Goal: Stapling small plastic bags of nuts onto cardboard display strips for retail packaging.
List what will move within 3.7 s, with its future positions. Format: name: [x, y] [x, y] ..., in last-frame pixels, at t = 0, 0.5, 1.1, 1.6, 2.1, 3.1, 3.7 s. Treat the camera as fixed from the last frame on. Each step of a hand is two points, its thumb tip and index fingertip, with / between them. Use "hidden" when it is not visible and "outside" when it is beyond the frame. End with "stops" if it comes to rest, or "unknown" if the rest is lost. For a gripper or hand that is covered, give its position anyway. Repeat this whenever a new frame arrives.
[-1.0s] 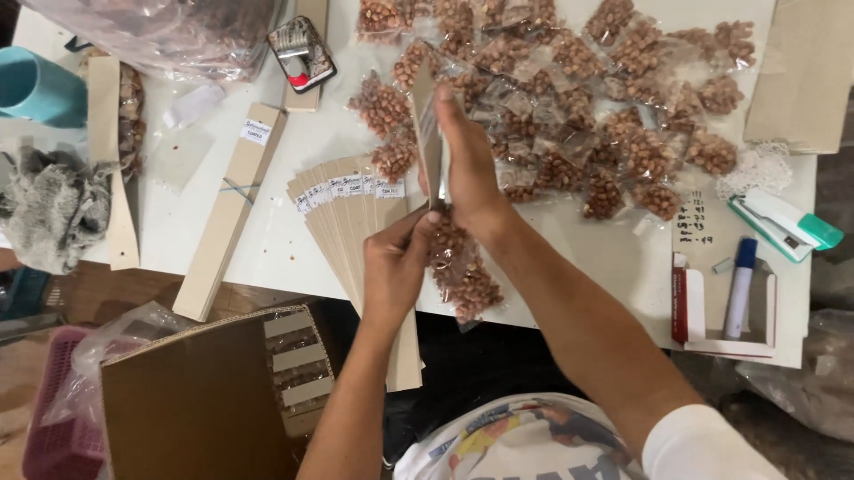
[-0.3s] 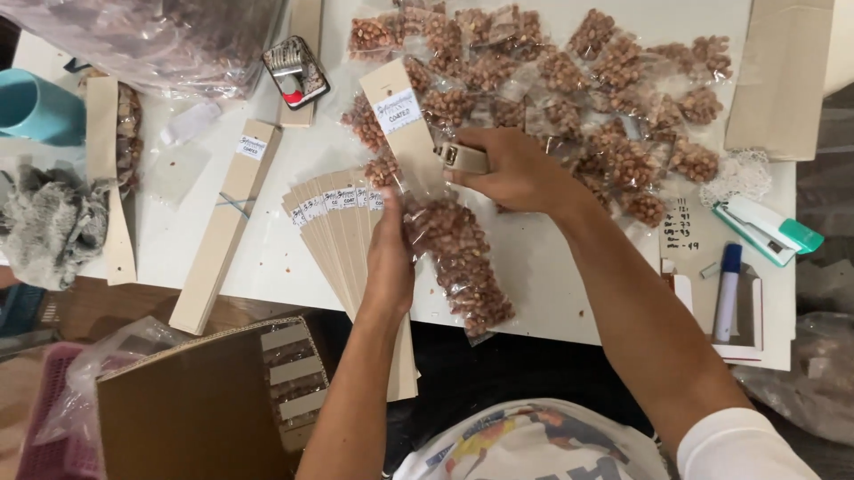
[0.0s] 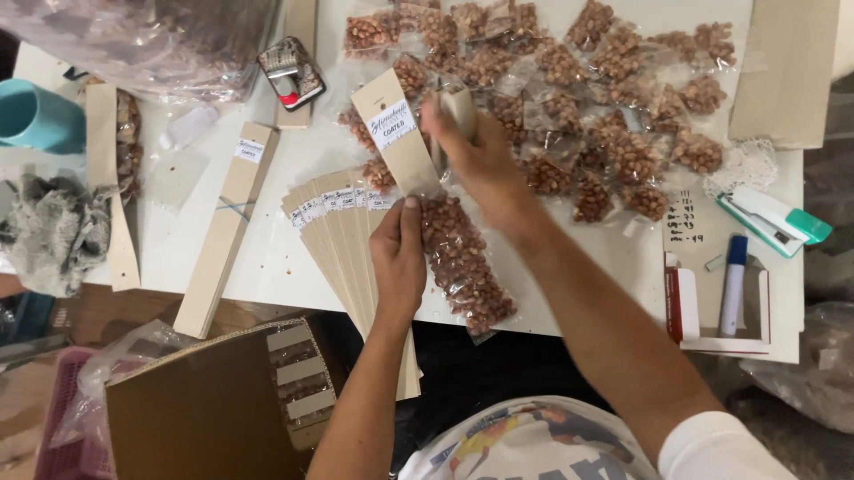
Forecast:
labeled cardboard strip with nut bags attached: [438, 213] [432, 212] [417, 221] [423, 200] [415, 228] [464, 217] [460, 221]
small beige metal stapler: [456, 112] [495, 181] [535, 271] [500, 220] [504, 166] [485, 95] [575, 110]
left hand: [412, 204]/[433, 228] [411, 206]/[428, 214] [377, 184]/[390, 191] [398, 187]/[408, 196] [387, 201]/[397, 202] [444, 192]/[457, 197] [435, 181]/[432, 164]
right hand: [411, 118]/[423, 143] [468, 171]/[470, 177] [501, 293]/[494, 286] [469, 240]/[473, 234] [509, 178]/[525, 151] [467, 75]/[450, 99] [555, 118]/[566, 105]

